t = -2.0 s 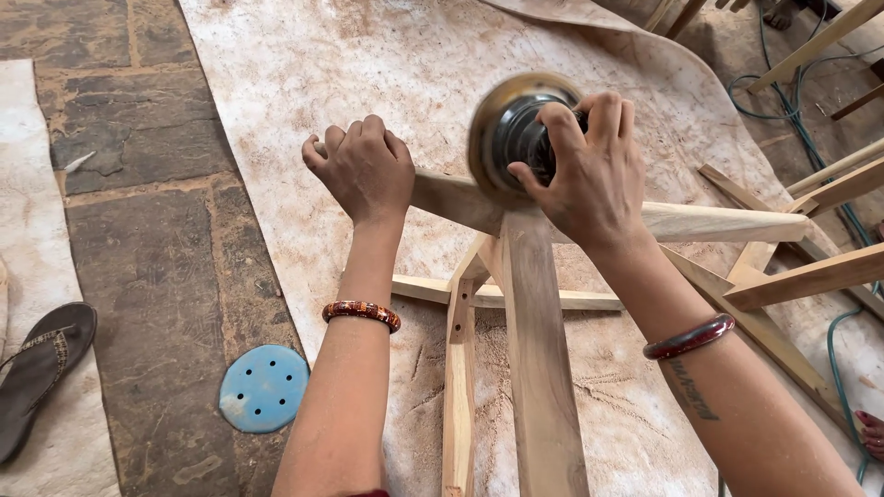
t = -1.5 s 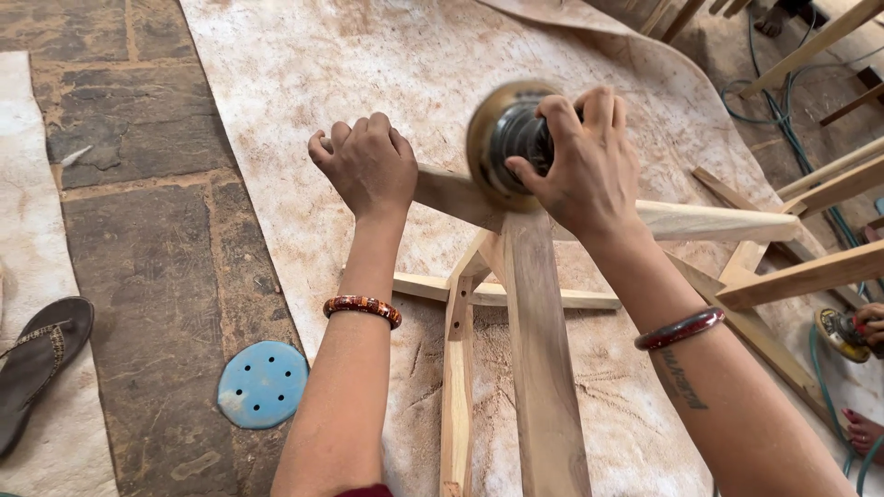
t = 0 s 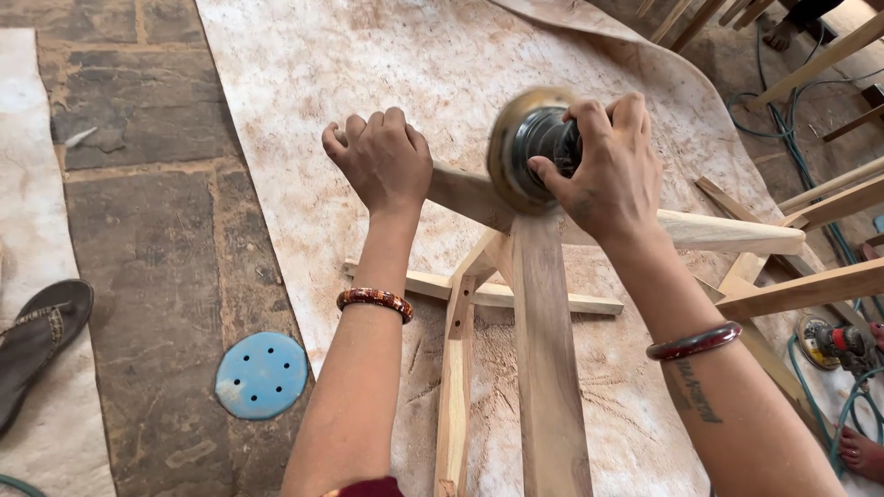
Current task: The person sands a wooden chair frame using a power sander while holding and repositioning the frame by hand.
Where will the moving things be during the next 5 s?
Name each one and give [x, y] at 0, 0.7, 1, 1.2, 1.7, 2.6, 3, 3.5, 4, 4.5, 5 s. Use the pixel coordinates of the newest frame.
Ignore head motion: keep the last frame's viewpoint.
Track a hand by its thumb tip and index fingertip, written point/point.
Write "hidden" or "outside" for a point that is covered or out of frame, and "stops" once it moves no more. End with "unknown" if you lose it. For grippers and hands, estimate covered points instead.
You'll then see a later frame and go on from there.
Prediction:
black orbital power sander: [541, 149] [534, 150] [534, 155] [544, 155] [528, 171] [635, 237] [615, 243] [690, 221] [790, 226] [745, 223] [675, 218]
wooden chair frame: [544, 337] [546, 337] [544, 337] [546, 337] [546, 338] [547, 331] [545, 336] [518, 350] [480, 328] [482, 316] [509, 333]
left hand: [403, 130]/[402, 133] [405, 128]/[405, 133] [406, 126]/[405, 129] [406, 127]/[403, 130] [402, 131]/[401, 134] [405, 125]/[404, 131] [401, 126]/[404, 132] [569, 210]/[545, 176] [536, 226]/[514, 190] [533, 224]/[515, 191] [562, 208]/[537, 163]
right hand: [536, 166]/[574, 118] [526, 165]/[564, 117] [529, 168]/[569, 126] [538, 169]/[581, 126] [522, 172]/[553, 129] [619, 256]/[662, 232] [594, 268]/[631, 241] [671, 239]/[723, 219] [785, 217]/[842, 201] [746, 214]/[784, 193] [675, 203]/[705, 175]

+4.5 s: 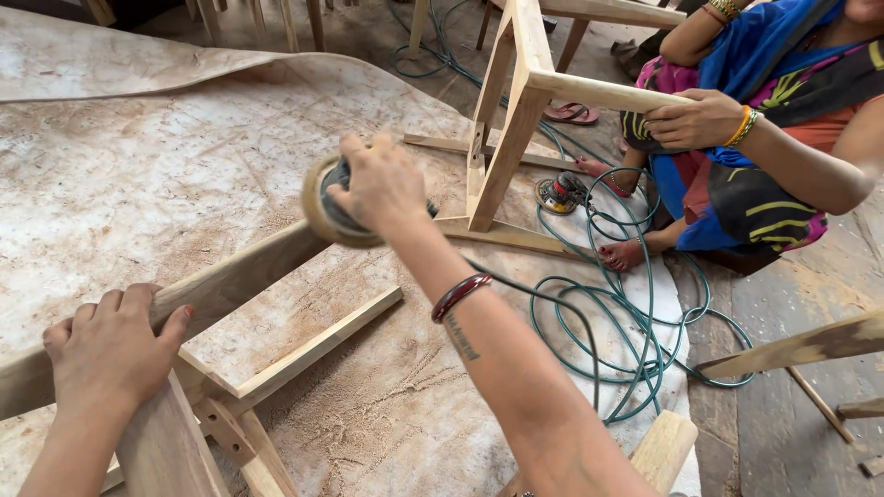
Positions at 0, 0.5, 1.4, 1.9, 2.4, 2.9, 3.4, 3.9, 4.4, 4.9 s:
black orbital power sander: [338, 197] [266, 237] [309, 187] [331, 195] [169, 266] outside outside outside outside outside
wooden chair frame: [168, 453] [180, 462] [182, 468] [193, 478] [183, 446] stops
left hand: [182, 313]/[145, 293] [176, 290]/[123, 261] [161, 300]/[116, 273] [182, 291]/[112, 265] outside outside outside [52, 369]/[34, 355] outside outside
right hand: [330, 191]/[346, 154] [248, 228]/[259, 184] [280, 176]/[297, 135] [296, 181]/[317, 136] [108, 270]/[133, 201] outside outside [35, 394]/[32, 336] [20, 347]/[17, 292] outside

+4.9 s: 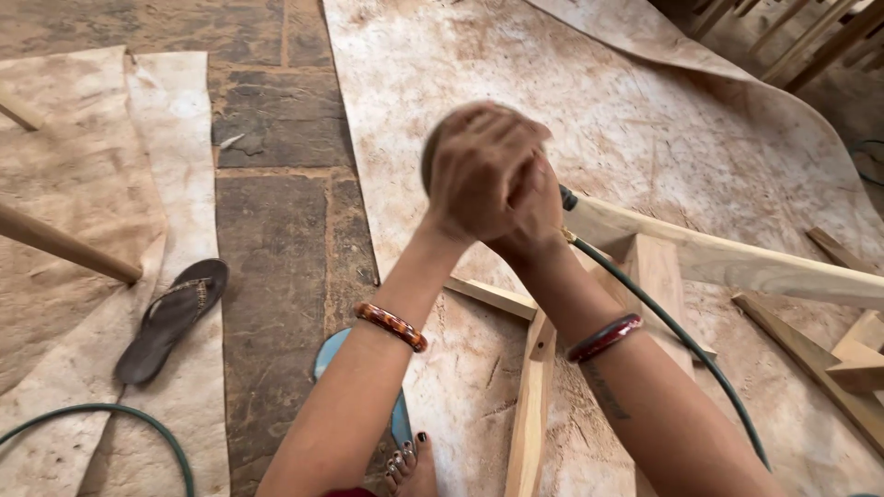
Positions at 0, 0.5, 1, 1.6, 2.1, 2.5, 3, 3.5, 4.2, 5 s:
black orbital power sander: [463, 152] [502, 178] [503, 167] [528, 169] [684, 208] [782, 226] [637, 199] [589, 178] outside [674, 186]
wooden chair frame: [660, 345] [660, 345] [660, 345] [660, 345] [660, 345] [660, 345] [660, 345] [660, 345] [638, 327] [633, 323]
left hand: [542, 149]/[547, 135] [598, 186]/[600, 174] [602, 167]/[610, 153] [404, 96]/[412, 81] [416, 126]/[423, 113] [391, 124]/[397, 109] [377, 122]/[382, 108] [398, 122]/[400, 113] [431, 131]/[437, 125] [435, 139]/[450, 134]
right hand: [473, 179]/[497, 140] [504, 197]/[539, 154] [551, 161]/[569, 153] [502, 135]/[531, 110] [659, 177]/[684, 160] [766, 198]/[807, 169] [613, 175]/[631, 149] [575, 152]/[597, 129] outside [665, 174]/[703, 146]

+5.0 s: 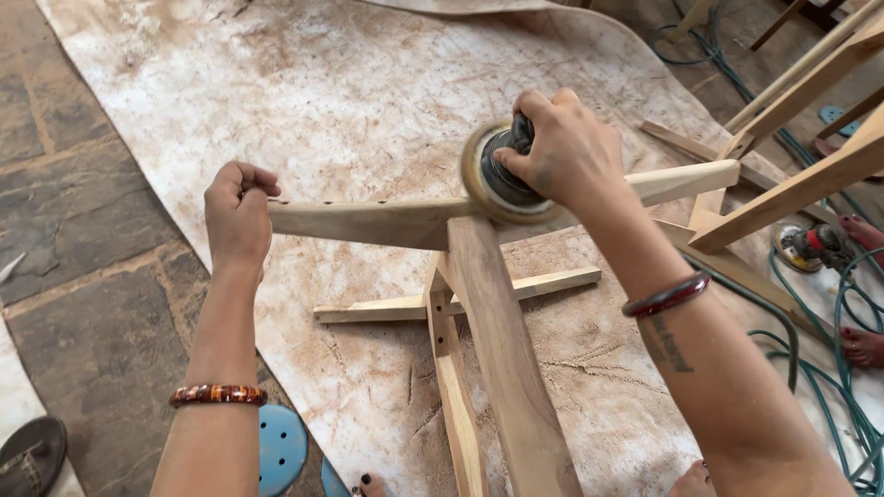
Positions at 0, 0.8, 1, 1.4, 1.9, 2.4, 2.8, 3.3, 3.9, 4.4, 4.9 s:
black orbital power sander: [511, 168] [695, 190] [636, 209] [553, 198] [559, 167] [568, 171] [638, 166] [683, 156] [715, 176] [621, 208] [555, 221]
right hand: [498, 160]/[524, 121] [698, 189]/[738, 173] [633, 218]/[670, 197] [553, 214]/[577, 179] [526, 157]/[533, 128] [546, 152]/[561, 123] [613, 146]/[635, 116] [658, 128]/[684, 95] [727, 167]/[764, 161] [617, 216]/[651, 190] [541, 243]/[571, 220]

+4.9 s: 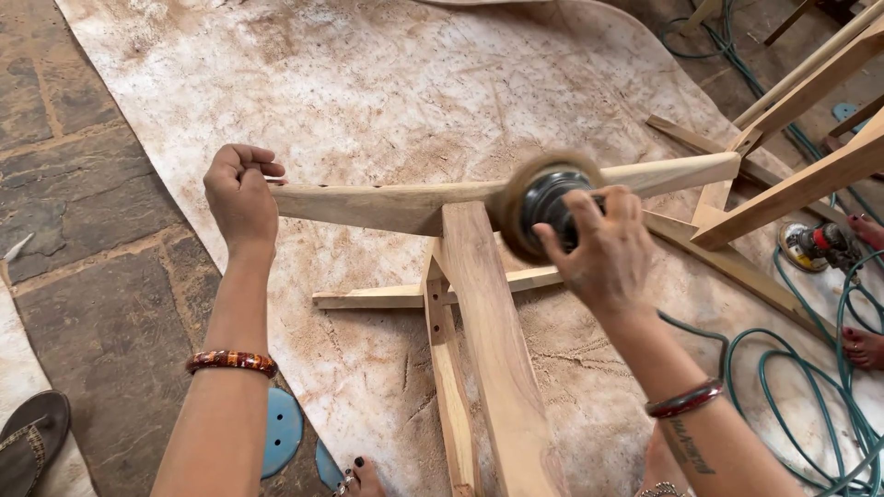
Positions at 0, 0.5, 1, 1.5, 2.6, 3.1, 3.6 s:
black orbital power sander: [552, 206] [571, 205] [748, 228] [821, 334] hidden hidden hidden
wooden chair frame: [492, 326] [472, 332] [471, 331] [487, 353] [487, 353] [487, 353] [499, 343]
left hand: [252, 175]/[270, 161] [243, 179]/[259, 164] [243, 177]/[259, 171] [491, 188]/[490, 131] [164, 150]/[103, 121] [119, 174]/[43, 142] [287, 161]/[285, 161]
right hand: [539, 227]/[568, 204] [558, 225]/[593, 202] [749, 219]/[800, 206] [813, 332]/[851, 296] unknown

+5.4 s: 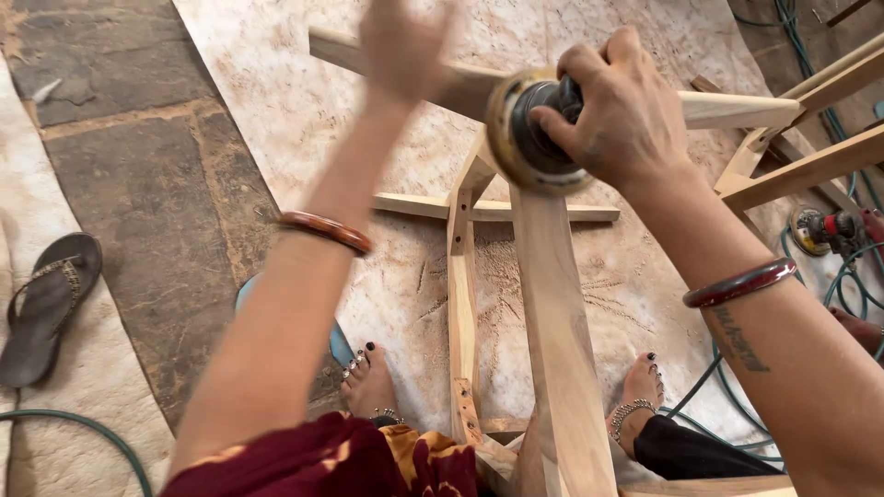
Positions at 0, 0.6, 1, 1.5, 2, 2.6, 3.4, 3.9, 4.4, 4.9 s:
black orbital power sander: [541, 130] [551, 236] [559, 296] [569, 350] [577, 438] [588, 462] [768, 358] outside outside [708, 229]
wooden chair frame: [552, 283] [552, 283] [552, 283] [552, 283] [552, 283] [552, 283] [552, 283] [512, 205] [513, 124] [534, 117]
left hand: [458, 1]/outside [611, 149]/[631, 137] [615, 227]/[644, 209] [613, 283]/[643, 266] [623, 376]/[656, 363] [659, 428]/[690, 416] [528, 462]/[504, 416] [528, 391]/[472, 372] [526, 267]/[483, 250] [541, 264]/[503, 233]
right hand: [537, 118]/[566, 73] [557, 199]/[580, 140] [563, 258]/[582, 202] [572, 307]/[588, 264] [577, 392]/[599, 340] [598, 409]/[622, 356] [763, 358]/[838, 316] outside outside [704, 231]/[731, 193]

